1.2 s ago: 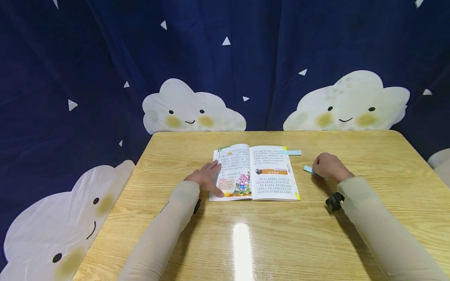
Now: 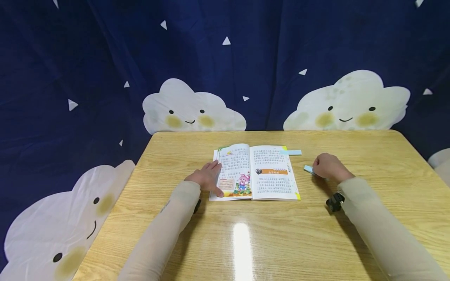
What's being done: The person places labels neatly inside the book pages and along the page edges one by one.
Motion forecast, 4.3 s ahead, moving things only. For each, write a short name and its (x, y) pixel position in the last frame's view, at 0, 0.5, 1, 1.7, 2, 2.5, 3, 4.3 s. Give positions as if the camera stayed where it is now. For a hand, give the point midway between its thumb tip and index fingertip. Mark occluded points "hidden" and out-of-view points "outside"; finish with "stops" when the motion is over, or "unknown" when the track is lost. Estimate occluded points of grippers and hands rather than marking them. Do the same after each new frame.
light blue sticky label strip: hidden hidden hidden hidden hidden (309, 167) (307, 165) (290, 169)
right hand: (321, 169) (320, 169) (320, 168) (320, 169) (319, 169) (319, 169) (314, 166) (292, 168)

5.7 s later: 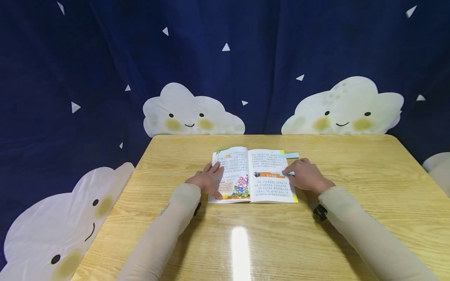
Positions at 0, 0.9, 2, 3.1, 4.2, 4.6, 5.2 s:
right hand: (288, 175) (291, 174) (319, 173) (324, 178) stops

